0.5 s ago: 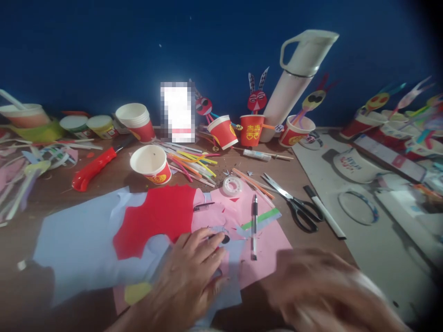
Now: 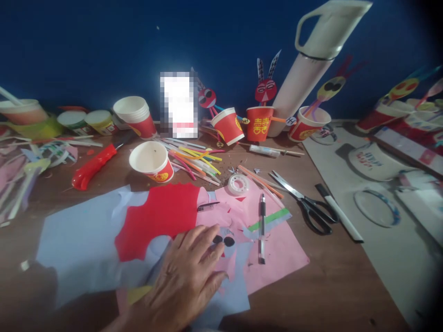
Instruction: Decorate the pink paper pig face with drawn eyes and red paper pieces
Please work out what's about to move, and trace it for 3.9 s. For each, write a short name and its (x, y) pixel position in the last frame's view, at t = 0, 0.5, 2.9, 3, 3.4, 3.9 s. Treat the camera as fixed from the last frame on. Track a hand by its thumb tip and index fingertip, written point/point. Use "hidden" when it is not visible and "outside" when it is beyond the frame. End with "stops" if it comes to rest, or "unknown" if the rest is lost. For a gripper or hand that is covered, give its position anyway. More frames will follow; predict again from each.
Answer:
left hand: (221, 266)/(226, 247) (214, 262)/(222, 251) (200, 240)/(204, 242) (201, 242)/(208, 239) (202, 247)/(211, 243) (205, 248)/(213, 239)

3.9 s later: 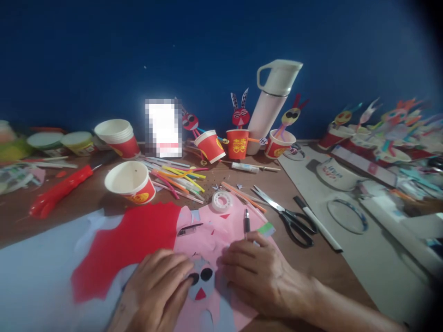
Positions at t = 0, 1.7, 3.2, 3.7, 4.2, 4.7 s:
red paper sheet with scalloped edges: (132, 242) (132, 242) (132, 242) (132, 242) (132, 242) (124, 252)
black-handled scissors: (282, 213) (283, 212) (216, 262) (206, 264) (198, 265) (200, 266)
left hand: (186, 278)/(195, 265) (102, 261)/(99, 250) unknown
right hand: (232, 278)/(224, 273) (291, 221)/(291, 214) (238, 278)/(225, 270) unknown

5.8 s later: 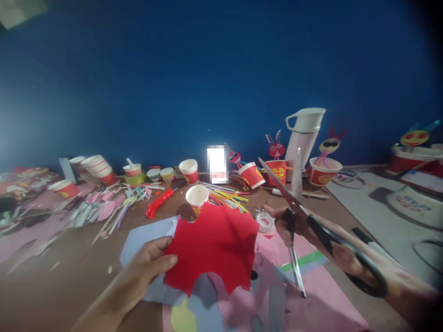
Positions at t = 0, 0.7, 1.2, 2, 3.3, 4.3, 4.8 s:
red paper sheet with scalloped edges: (213, 247) (236, 225) (239, 226) (243, 234) (217, 160) (239, 180) (239, 180)
black-handled scissors: (279, 239) (296, 188) (291, 190) (296, 246) (263, 240) (269, 239) (269, 239)
left hand: (182, 256)/(189, 248) (217, 227)/(223, 214) (216, 229)/(222, 216) (210, 215)/(223, 237) (220, 187)/(216, 190) (247, 205)/(248, 196) (245, 208)/(254, 203)

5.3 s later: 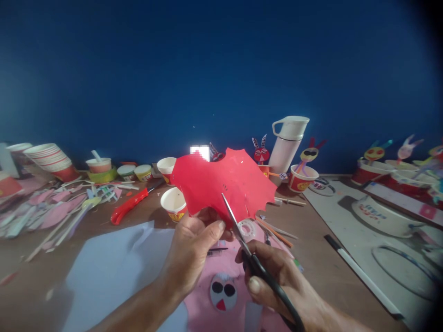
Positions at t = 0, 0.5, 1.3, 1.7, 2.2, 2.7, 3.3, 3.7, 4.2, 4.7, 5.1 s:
red paper sheet with scalloped edges: (223, 185) (222, 186) (219, 186) (220, 185) (226, 189) (225, 190) (231, 196) (230, 200) (233, 200) (240, 193) (239, 195)
left hand: (227, 220)/(238, 221) (226, 221)/(237, 227) (223, 222)/(229, 234) (221, 224)/(227, 232) (221, 229)/(222, 239) (217, 231)/(218, 232) (213, 236)/(214, 233) (209, 241)/(215, 233) (211, 237)/(214, 237) (214, 218)/(216, 210) (212, 223)/(218, 212)
right hand: (247, 286)/(235, 257) (243, 283)/(236, 268) (242, 279)/(236, 274) (249, 284)/(237, 271) (249, 286)/(242, 270) (250, 284)/(246, 273) (258, 289)/(253, 275) (261, 293)/(259, 281) (260, 288)/(258, 276) (255, 280)/(251, 270) (255, 285)/(249, 269)

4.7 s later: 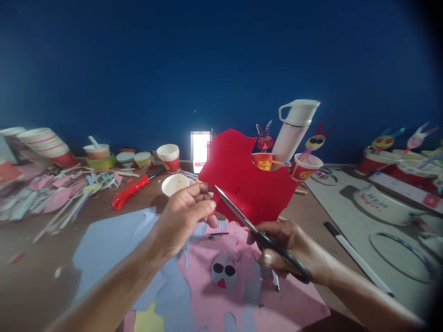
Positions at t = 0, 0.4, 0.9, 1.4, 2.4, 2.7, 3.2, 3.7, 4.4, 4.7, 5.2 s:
red paper sheet with scalloped edges: (244, 178) (241, 181) (241, 184) (241, 186) (213, 199) (167, 238) (158, 260) (158, 260) (158, 260) (158, 260) (154, 261)
black-handled scissors: (256, 232) (255, 234) (255, 235) (254, 236) (245, 250) (252, 291) (256, 276) (253, 249) (237, 239) (239, 243) (230, 259)
small red paper piece: hidden hidden hidden hidden hidden (136, 249) (126, 253) (118, 256) (232, 262) (234, 262) (227, 284)
left hand: (216, 203)/(218, 195) (214, 208)/(220, 197) (215, 211)/(215, 206) (214, 211)/(215, 207) (199, 215)/(198, 216) (152, 236)/(142, 240) (131, 242)/(127, 231) (124, 245)/(121, 243) (239, 254)/(231, 263) (161, 247)/(164, 257) (139, 269)/(129, 272)
right hand: (257, 261)/(252, 252) (257, 266)/(250, 252) (256, 266)/(249, 251) (256, 266)/(246, 251) (253, 289)/(242, 268) outside/(259, 311) outside/(251, 295) (256, 282)/(245, 261) (234, 273)/(227, 247) (236, 269)/(229, 248) (229, 288)/(223, 270)

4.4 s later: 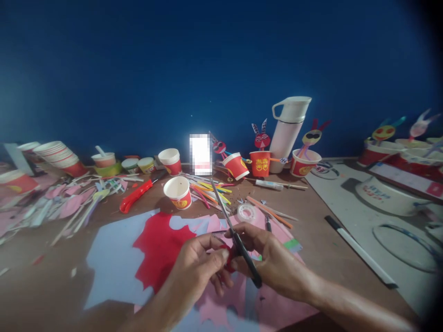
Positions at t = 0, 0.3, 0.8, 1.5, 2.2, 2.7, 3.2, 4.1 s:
red paper sheet with scalloped edges: (161, 249) (161, 249) (158, 257) (131, 251) (231, 212) (230, 205) (250, 187) (253, 194)
black-handled scissors: (234, 234) (237, 239) (229, 254) (232, 249) (273, 200) (277, 195) (257, 203) (258, 203)
small red paper piece: (229, 255) (232, 256) (226, 276) (228, 272) hidden hidden hidden hidden
left hand: (235, 248)/(229, 256) (164, 244)/(169, 254) (147, 266)/(137, 270) (131, 271)/(123, 278) (202, 235)/(182, 223) (220, 231)/(214, 235) (246, 220)/(249, 225) (253, 228)/(267, 224)
right hand: (232, 266)/(225, 242) (235, 262)/(228, 243) (228, 280)/(223, 264) (231, 275)/(222, 252) (264, 231)/(258, 211) (264, 221)/(263, 197) (258, 223)/(252, 207) (263, 222)/(256, 209)

